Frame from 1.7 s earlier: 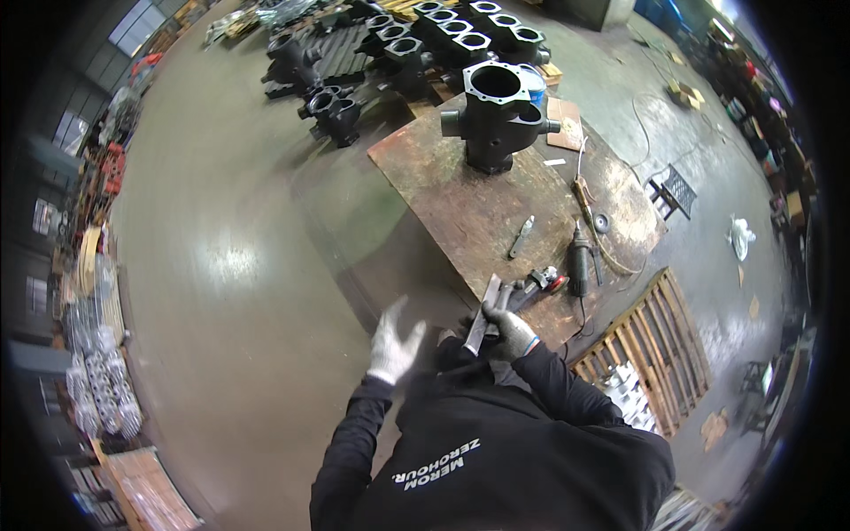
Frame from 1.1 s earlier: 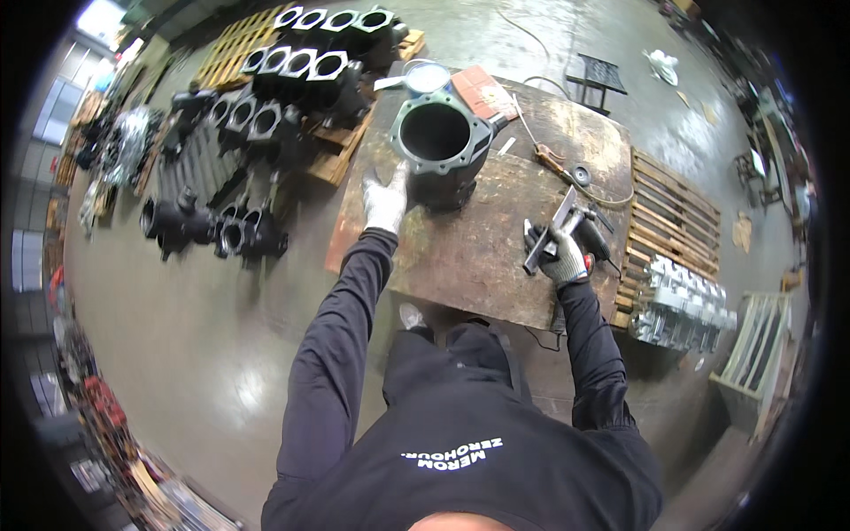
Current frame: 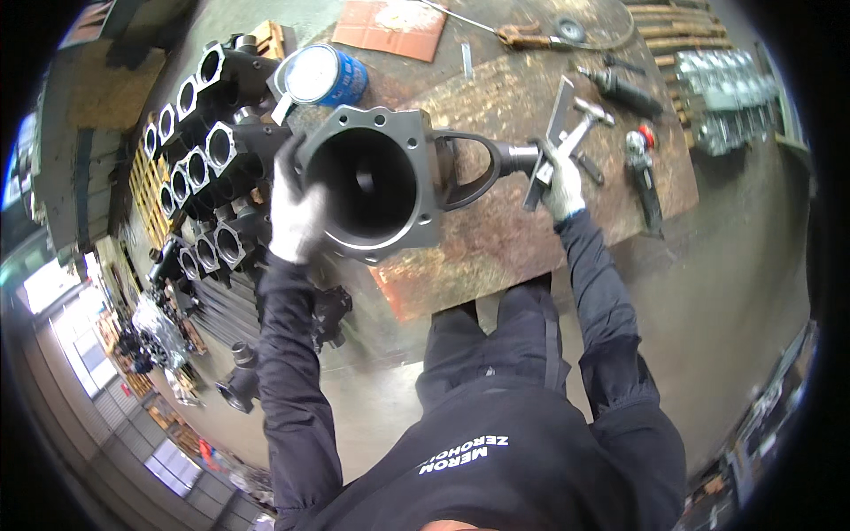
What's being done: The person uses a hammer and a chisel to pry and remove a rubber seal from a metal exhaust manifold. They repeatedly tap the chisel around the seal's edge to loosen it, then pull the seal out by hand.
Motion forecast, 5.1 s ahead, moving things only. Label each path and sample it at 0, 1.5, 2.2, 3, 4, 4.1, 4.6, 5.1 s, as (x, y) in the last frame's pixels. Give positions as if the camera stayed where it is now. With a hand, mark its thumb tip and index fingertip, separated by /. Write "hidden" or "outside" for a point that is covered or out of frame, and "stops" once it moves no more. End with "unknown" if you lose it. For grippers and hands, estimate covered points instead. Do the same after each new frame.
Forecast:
steel ball-peen hammer: (568, 143) (497, 321) (547, 326) (555, 372) (439, 347) (444, 336) (441, 385) (400, 375)
flat steel chisel: (550, 143) (436, 364) (442, 257) (444, 305) (454, 260) stops
left hand: (321, 186)/(302, 135) (459, 402)/(458, 398) (463, 274)/(465, 258) (463, 346)/(463, 335) (461, 276)/(469, 284) (461, 274)/(466, 276) (467, 269)/(463, 279) (465, 267)/(460, 280)
right hand: (546, 142)/(532, 140) (476, 347)/(463, 344) (516, 348)/(524, 339) (525, 365)/(523, 372) (424, 341)/(442, 343) (423, 338)/(446, 339) (432, 378)/(437, 371) (421, 401)/(419, 375)

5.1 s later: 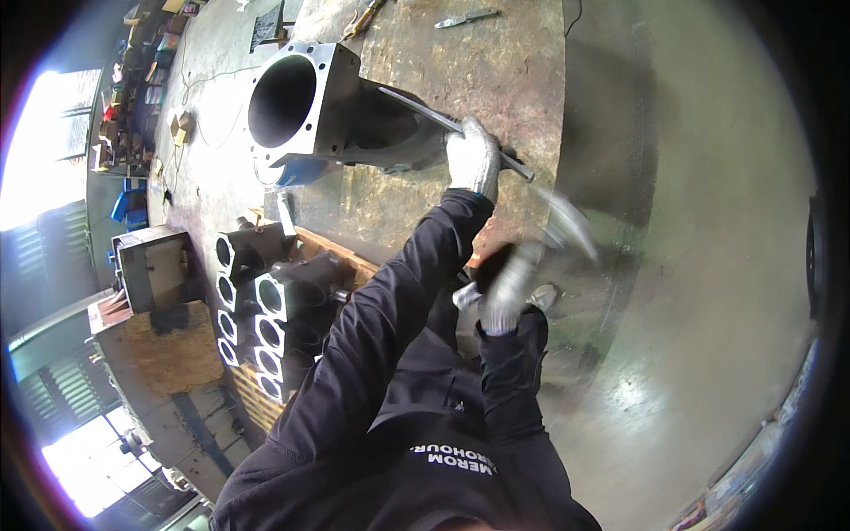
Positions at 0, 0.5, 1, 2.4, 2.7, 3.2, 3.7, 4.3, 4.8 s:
steel ball-peen hammer: (529, 255) (533, 272) (571, 319) (540, 321) (513, 296) (496, 299) (465, 287) (500, 311) (494, 313)
flat steel chisel: (457, 129) (459, 135) (464, 140) (460, 148) (455, 151) stops
left hand: (467, 116)/(481, 132) (469, 121)/(481, 135) (477, 131)/(486, 145) (472, 137)/(479, 154) (473, 145)/(484, 167) (468, 144)/(477, 164) (467, 140)/(477, 163) (464, 144)/(470, 158) (463, 137)/(470, 149)
right hand: (579, 248)/(553, 241) (550, 262)/(521, 268) (597, 314)/(566, 299) (566, 312)/(532, 303) (536, 286)/(503, 289) (528, 289)/(503, 285) (494, 279)/(470, 285) (518, 303)/(484, 315) (507, 293)/(481, 305)

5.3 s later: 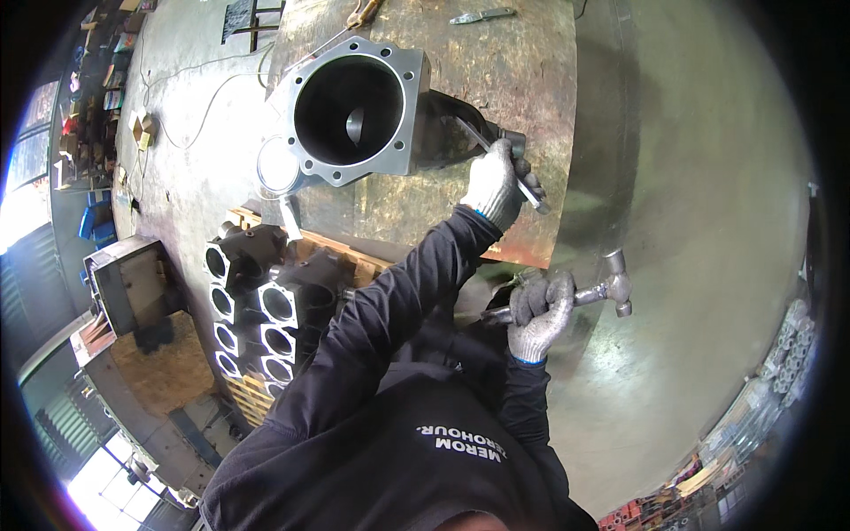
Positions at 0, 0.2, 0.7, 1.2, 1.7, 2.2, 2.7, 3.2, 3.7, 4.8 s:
steel ball-peen hammer: (564, 300) (565, 312) (571, 317) (580, 321) (571, 320) (535, 356) (552, 310) (567, 315) (561, 302) (566, 337)
flat steel chisel: (502, 163) (501, 165) (505, 171) (492, 175) (485, 171) (486, 169) (485, 166) stops
left hand: (505, 141)/(516, 152) (508, 145)/(517, 162) (512, 155)/(520, 174) (501, 153)/(509, 178) (484, 141)/(492, 160) (490, 147)/(496, 162) (490, 150)/(498, 161) (491, 139)/(490, 156) (488, 143)/(493, 164) (487, 138)/(492, 150)
right hand: (568, 279)/(552, 305) (575, 291)/(556, 312) (576, 296)/(559, 317) (581, 300)/(565, 323) (551, 298)/(548, 321) (496, 307)/(505, 295) (514, 297)/(522, 290) (529, 313)/(531, 288) (535, 295)/(537, 274) (528, 308)/(535, 299)

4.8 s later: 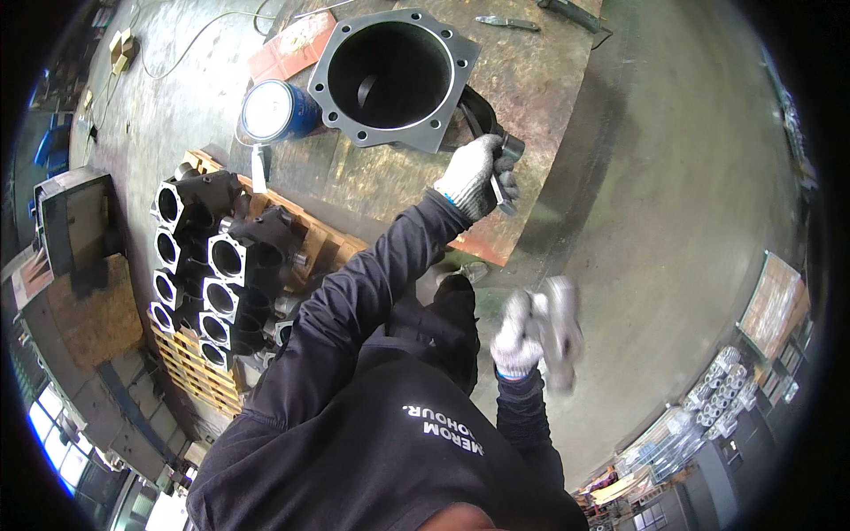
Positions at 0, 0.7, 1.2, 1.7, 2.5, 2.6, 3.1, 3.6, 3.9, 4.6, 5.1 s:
black metal exhaust manifold: (412, 93) (412, 93) (412, 93) (412, 93) (406, 98) (406, 103) (487, 125) (442, 155) (436, 147) (438, 165) (442, 178)
steel ball-peen hammer: (542, 329) (530, 291) (549, 284) (560, 283) (517, 163) (518, 164) (611, 151) (564, 121) (573, 105) (540, 105) (563, 152)
flat steel chisel: (487, 159) (483, 150) (499, 167) (566, 203) (526, 141) (525, 144) (602, 129) (532, 94) (560, 89) (517, 82) (541, 126)
left hand: (499, 139)/(501, 151) (493, 129)/(490, 140) (511, 153)/(524, 175) (573, 239)/(558, 240) (450, 122)/(423, 123) (444, 134)/(429, 129) (490, 149)/(470, 161) (371, 192)/(379, 209) (365, 174)/(367, 188) (363, 216)/(365, 222) (341, 180)/(351, 203)
right hand: (512, 299)/(518, 292) (499, 279)/(515, 272) (533, 261)/(528, 271) (555, 282)/(541, 274) (516, 139)/(508, 138) (518, 139)/(509, 137) (596, 126)/(588, 130) (543, 117)/(534, 122) (556, 97)/(553, 98) (525, 104)/(522, 105) (545, 152)/(542, 155)

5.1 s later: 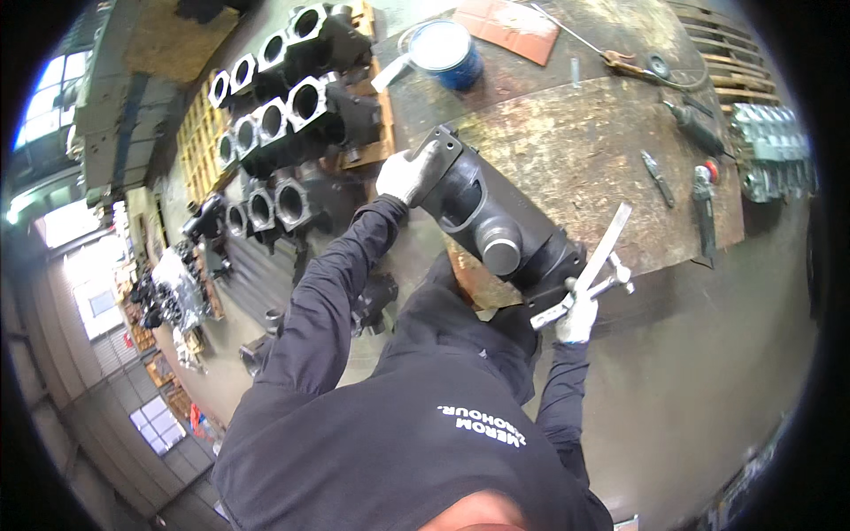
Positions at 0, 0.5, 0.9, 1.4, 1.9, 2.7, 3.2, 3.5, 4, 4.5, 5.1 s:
black metal exhaust manifold: (494, 223) (510, 211) (509, 213) (523, 232) (512, 222) (506, 217) (487, 184) (493, 166) (485, 146) (488, 192) (481, 187)
steel ball-peen hammer: (584, 297) (573, 316) (573, 305) (560, 310) (557, 328) (554, 311) (564, 280) (615, 204) (561, 110) (430, 107) (610, 379)
flat steel chisel: (592, 265) (591, 285) (578, 277) (571, 278) (576, 309) (572, 288) (582, 258) (614, 181) (559, 90) (595, 199) (610, 345)
left hand: (435, 149)/(425, 167) (489, 122)/(469, 127) (485, 120)/(469, 112) (495, 153)/(488, 136) (479, 144)/(473, 133) (471, 141)/(461, 130) (430, 72)/(428, 73) (400, 99)/(395, 98) (368, 164)/(372, 165) (469, 260)/(480, 260) (460, 308)/(450, 289)
right hand: (574, 284)/(570, 282) (565, 297)/(561, 297) (556, 281)/(565, 283) (547, 289)/(546, 284) (562, 312)/(558, 297) (555, 297)/(553, 288) (565, 254)/(566, 249) (608, 174)/(604, 174) (539, 85)/(552, 102) (441, 120)/(444, 105) (583, 363)/(584, 372)

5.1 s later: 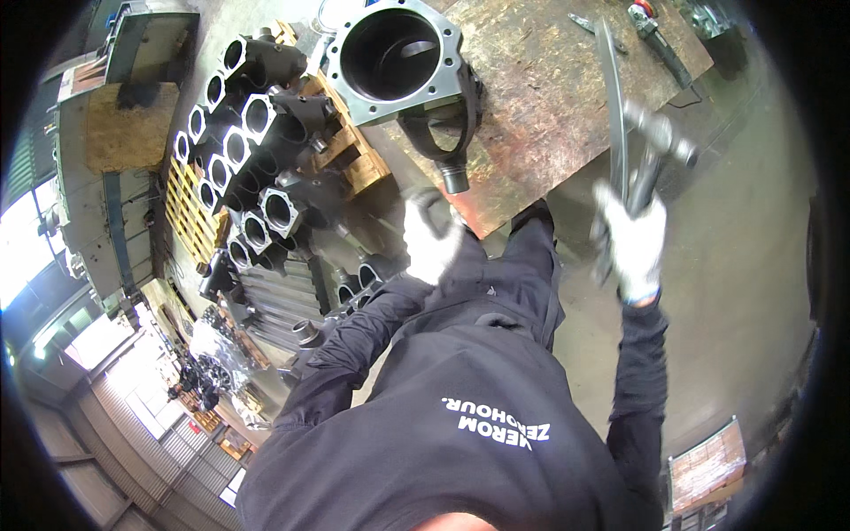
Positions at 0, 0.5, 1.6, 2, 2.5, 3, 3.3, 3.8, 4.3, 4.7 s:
steel ball-peen hammer: (640, 192) (502, 235) (532, 299) (470, 290) (494, 303) (523, 337) (539, 357) (518, 324) (526, 329) (514, 319)
flat steel chisel: (616, 153) (470, 194) (458, 182) (450, 180) (454, 173) (473, 180) (475, 180) (472, 183) (468, 183) (469, 191)
left hand: (454, 214)/(434, 196) (471, 237)/(481, 223) (475, 207)/(469, 202) (467, 206)/(462, 202) (473, 206)/(468, 199) (488, 198)/(482, 191) (493, 198)/(486, 192) (488, 202)/(484, 196) (487, 203)/(480, 198) (491, 215)/(488, 208)
right hand: (598, 187)/(607, 200) (472, 250)/(480, 247) (545, 292)/(527, 303) (474, 275)/(469, 283) (496, 286)/(488, 304) (544, 336)/(533, 326) (553, 365)/(549, 346) (544, 327)/(527, 315) (541, 326)/(530, 311) (527, 324)/(511, 310)

